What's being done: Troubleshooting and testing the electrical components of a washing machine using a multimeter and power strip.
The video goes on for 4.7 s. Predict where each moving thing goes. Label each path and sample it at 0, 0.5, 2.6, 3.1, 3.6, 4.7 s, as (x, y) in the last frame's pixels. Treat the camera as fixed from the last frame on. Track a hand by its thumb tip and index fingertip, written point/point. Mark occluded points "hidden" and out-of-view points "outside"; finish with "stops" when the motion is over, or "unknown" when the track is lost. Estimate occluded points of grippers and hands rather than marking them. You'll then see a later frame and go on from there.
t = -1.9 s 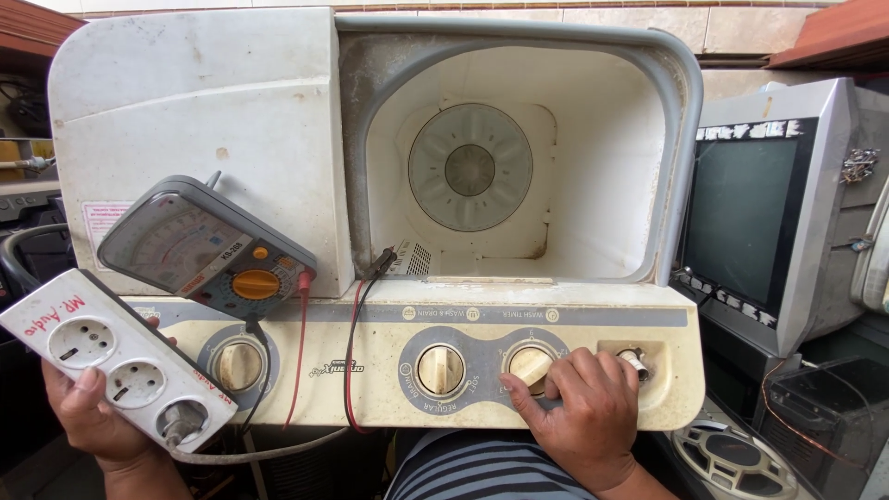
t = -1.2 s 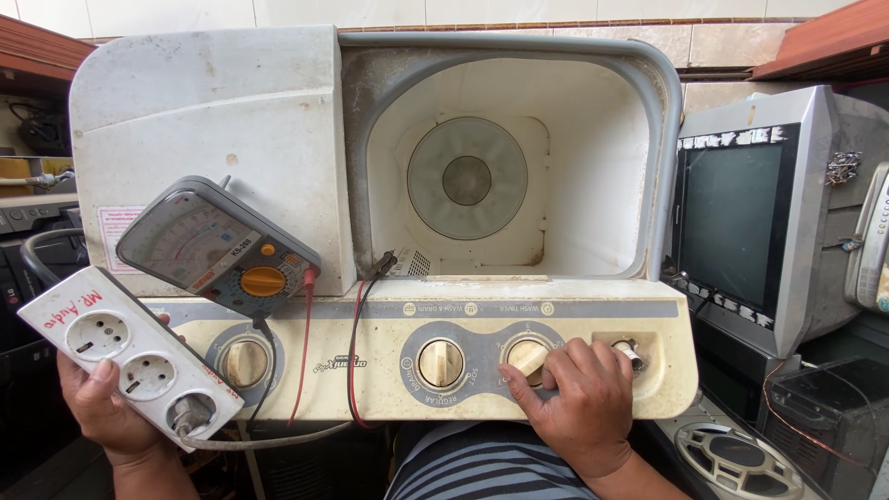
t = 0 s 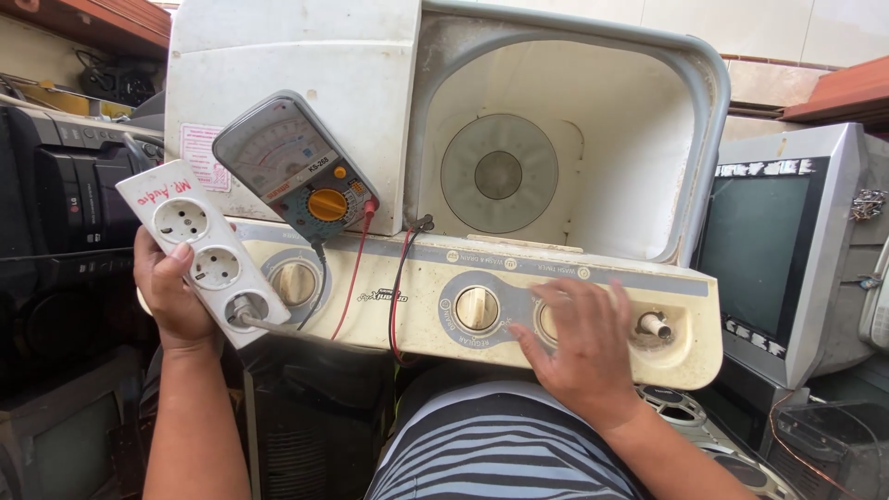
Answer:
white power strip: (203, 250) (205, 249) hidden (247, 239) (229, 236) (229, 247)
cream wash selector knob: (476, 308) (475, 310) (496, 287) (476, 311) stops
right hand: (512, 330)/(534, 290) (476, 320)/(472, 299) (486, 287)/(497, 277) (467, 325)/(474, 297) (479, 327)/(471, 295) (488, 279)/(524, 281)

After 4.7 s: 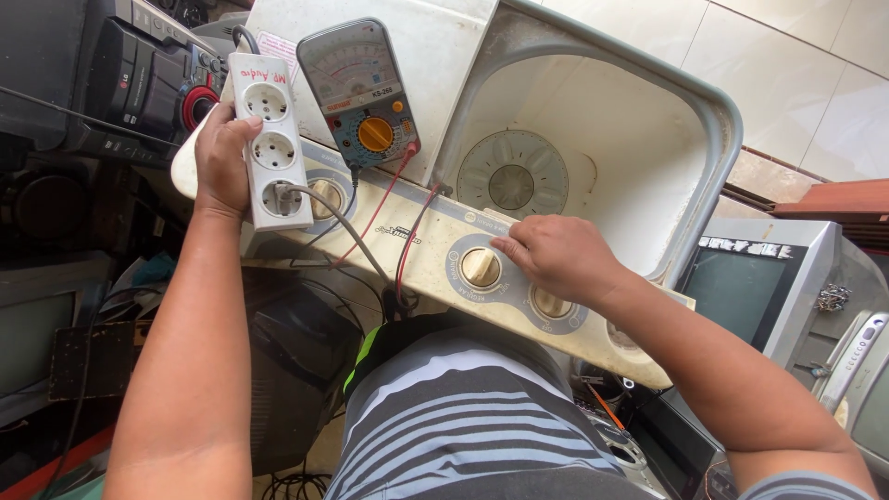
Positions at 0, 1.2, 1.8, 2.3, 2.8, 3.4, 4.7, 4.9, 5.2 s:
right hand: (496, 239)/(524, 254) (473, 258)/(507, 283) (478, 281)/(476, 253) (485, 275)/(489, 261) (537, 303)/(550, 288) (483, 270)/(483, 253) (466, 289)/(481, 259) (465, 291)/(493, 258) (473, 267)/(502, 241)

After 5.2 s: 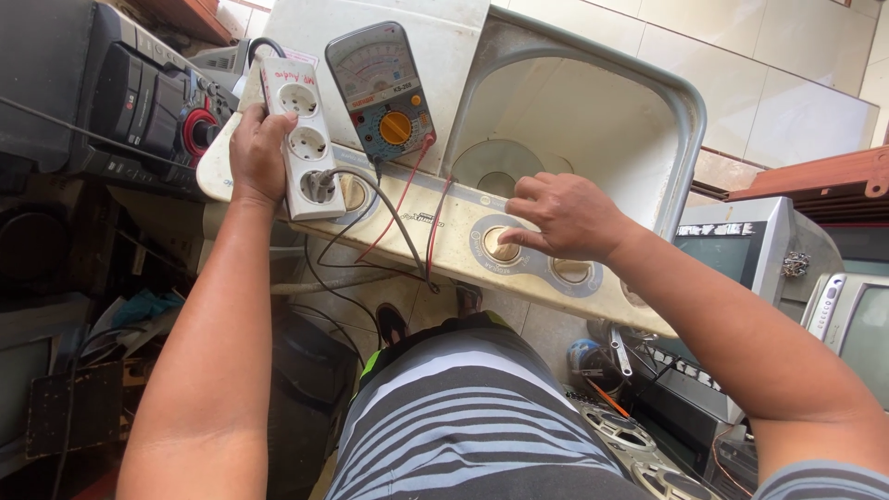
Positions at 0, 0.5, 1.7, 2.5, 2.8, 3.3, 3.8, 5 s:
white power strip: (304, 137) (309, 134) (320, 140) (335, 153) (336, 153) (332, 153) (316, 144) (314, 135)
right hand: (500, 238)/(520, 216) (516, 216)/(516, 225) (506, 247)/(513, 235) (497, 228)/(532, 253) (494, 243)/(502, 229) (519, 223)/(537, 260) (514, 232)/(526, 236) (483, 234)/(498, 233)

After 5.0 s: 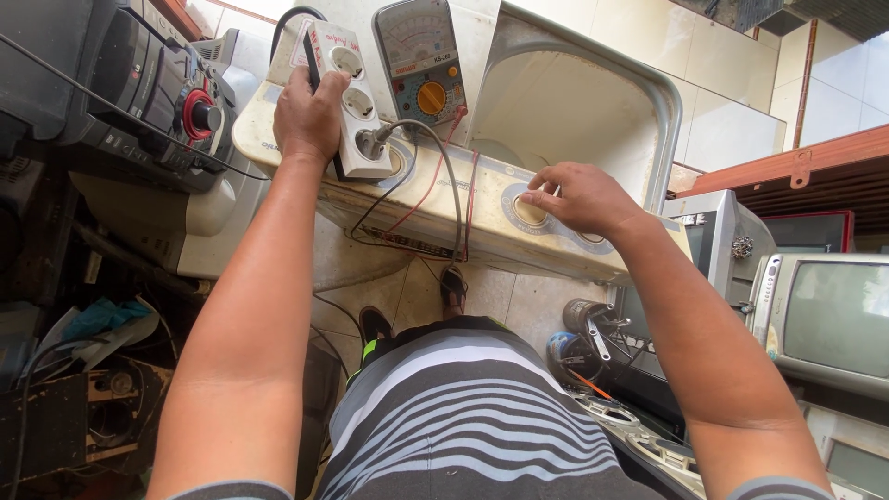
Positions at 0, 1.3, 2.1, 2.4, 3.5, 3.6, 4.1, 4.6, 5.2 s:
right hand: (521, 194)/(530, 197) (590, 180)/(587, 190) (524, 195)/(519, 182) (524, 201)/(521, 185) (535, 215)/(528, 186) (531, 225)/(529, 198) (524, 223)/(547, 211) (525, 194)/(558, 222) (568, 156)/(579, 199)

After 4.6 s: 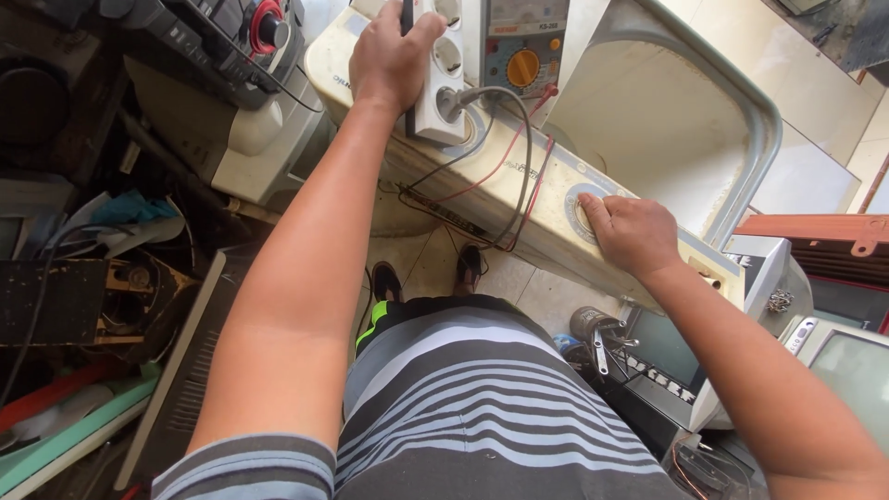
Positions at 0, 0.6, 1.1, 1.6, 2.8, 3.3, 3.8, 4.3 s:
white power strip: (443, 62) (441, 54) (436, 52) (435, 53) hidden hidden (490, 46) hidden
cream wash selector knob: (589, 212) (588, 214) (588, 214) (580, 210) (615, 206) (622, 206) (641, 202) hidden
right hand: (586, 196)/(610, 234) (648, 168)/(643, 216) (683, 172)/(669, 220) (569, 207)/(599, 219) (615, 211)/(635, 200) (628, 220)/(632, 195) (629, 172)/(661, 207) (693, 173)/(710, 162)

